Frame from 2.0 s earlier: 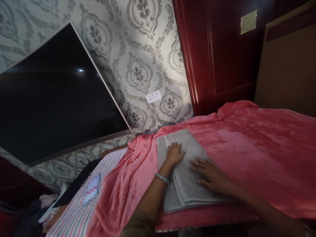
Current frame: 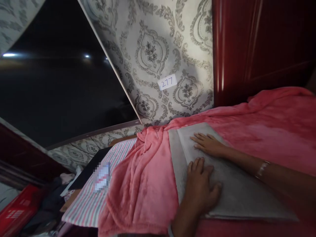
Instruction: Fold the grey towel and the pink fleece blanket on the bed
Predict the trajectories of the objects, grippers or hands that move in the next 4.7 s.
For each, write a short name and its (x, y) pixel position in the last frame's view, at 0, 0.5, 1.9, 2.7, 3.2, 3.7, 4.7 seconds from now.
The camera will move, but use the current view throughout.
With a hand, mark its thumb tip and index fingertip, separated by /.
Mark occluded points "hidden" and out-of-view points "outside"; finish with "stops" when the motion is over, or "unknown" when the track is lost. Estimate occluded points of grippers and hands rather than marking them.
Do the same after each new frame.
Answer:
left hand: (222, 187)/(215, 167) (206, 175)/(210, 169) (198, 180)/(198, 168) (189, 141)/(186, 133) (193, 138)/(187, 129) (205, 141)/(195, 134) (216, 216)/(223, 196)
right hand: (193, 146)/(190, 138) (219, 189)/(209, 172) (221, 205)/(204, 194) (216, 203)/(201, 191) (217, 194)/(206, 181) (219, 189)/(210, 171) (263, 196)/(248, 173)

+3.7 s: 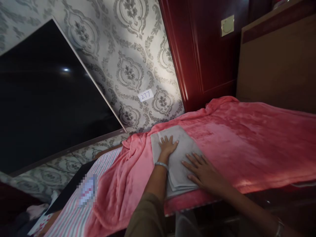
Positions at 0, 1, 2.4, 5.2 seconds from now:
grey towel: (179, 160) (181, 159) (179, 156) (191, 159)
left hand: (177, 141)/(171, 136) (184, 195)/(187, 178) (178, 182)/(183, 172) (149, 151)/(147, 149)
right hand: (187, 175)/(180, 163) (209, 171)/(204, 159) (196, 176)/(184, 169) unknown

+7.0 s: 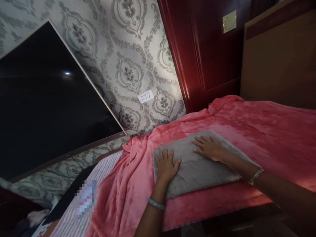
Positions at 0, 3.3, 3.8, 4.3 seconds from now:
grey towel: (200, 163) (201, 166) (203, 170) (221, 188)
left hand: (179, 160)/(173, 150) (162, 162)/(159, 155) (162, 165)/(157, 157) (164, 172)/(170, 173)
right hand: (195, 150)/(192, 143) (266, 167)/(263, 161) unknown

